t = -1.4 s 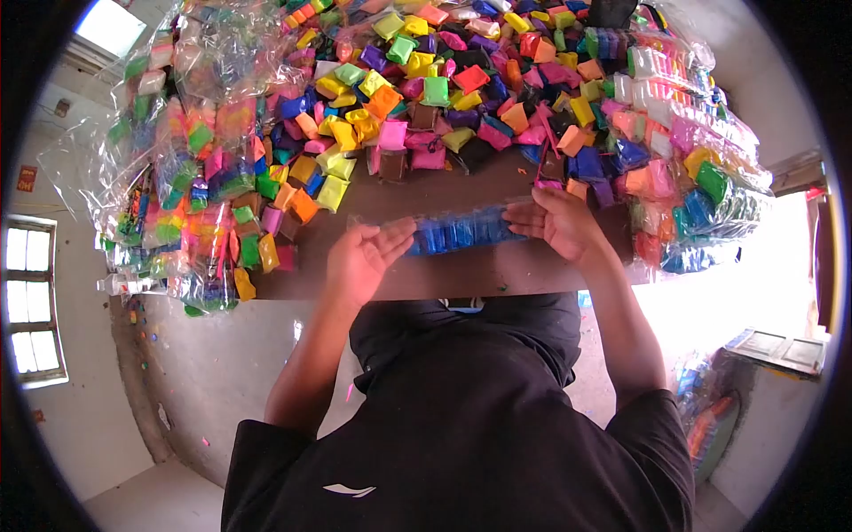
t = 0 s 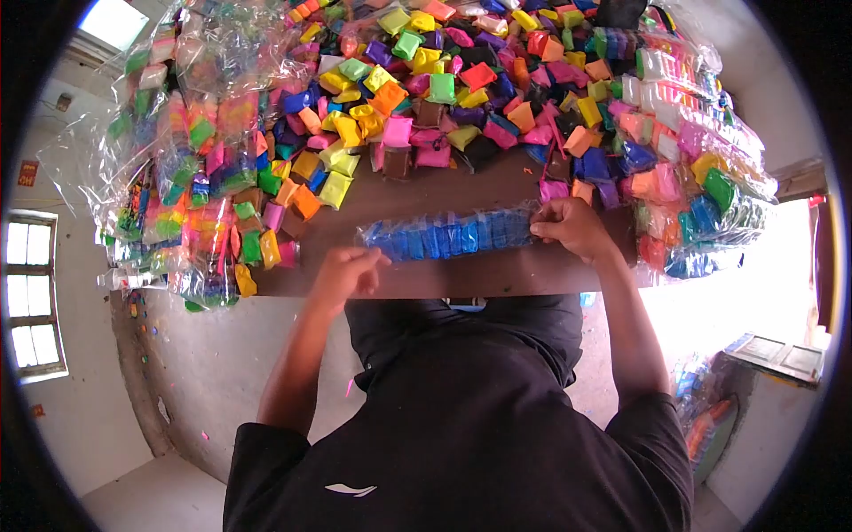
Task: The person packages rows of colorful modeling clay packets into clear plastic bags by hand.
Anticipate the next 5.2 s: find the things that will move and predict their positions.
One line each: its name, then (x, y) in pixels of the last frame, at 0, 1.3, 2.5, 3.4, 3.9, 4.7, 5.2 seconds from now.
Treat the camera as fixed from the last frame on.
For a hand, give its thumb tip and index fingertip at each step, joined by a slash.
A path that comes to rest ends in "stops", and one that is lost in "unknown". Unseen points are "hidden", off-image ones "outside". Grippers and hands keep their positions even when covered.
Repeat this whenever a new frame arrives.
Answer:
left hand: (378, 250)/(387, 265) (364, 245)/(363, 243) (366, 243)/(367, 236) (368, 233)/(368, 235) (371, 247)/(372, 245) (365, 239)/(366, 237) (380, 248)/(372, 243)
right hand: (532, 230)/(534, 226) (534, 221)/(536, 218) (538, 227)/(536, 220) (530, 217)/(536, 217) (538, 228)/(540, 232) (554, 226)/(557, 231) (545, 243)/(550, 238)

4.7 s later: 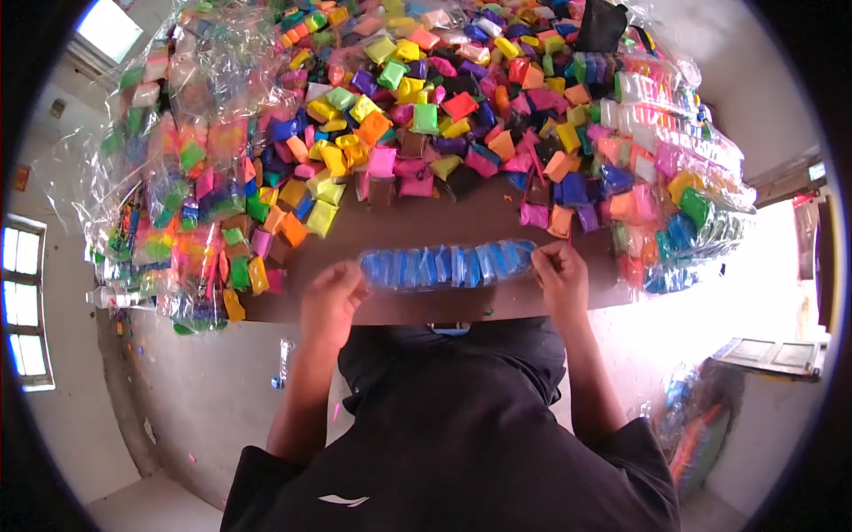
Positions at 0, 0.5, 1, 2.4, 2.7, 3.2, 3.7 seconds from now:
clear bag of blue clay packets: (447, 265) (442, 254) (442, 253) (451, 251) (462, 256) (452, 260) (461, 267)
left hand: (352, 268)/(352, 266) (365, 276)/(358, 271) (376, 281)/(365, 276) (369, 275)/(363, 273) (366, 259)/(372, 266) (370, 269)/(374, 281) (360, 266)/(368, 276)
right hand: (533, 251)/(537, 255) (525, 267)/(531, 262) (523, 267)/(528, 261) (529, 263)/(533, 260) (549, 242)/(550, 248) (534, 243)/(537, 248) (543, 256)/(543, 259)

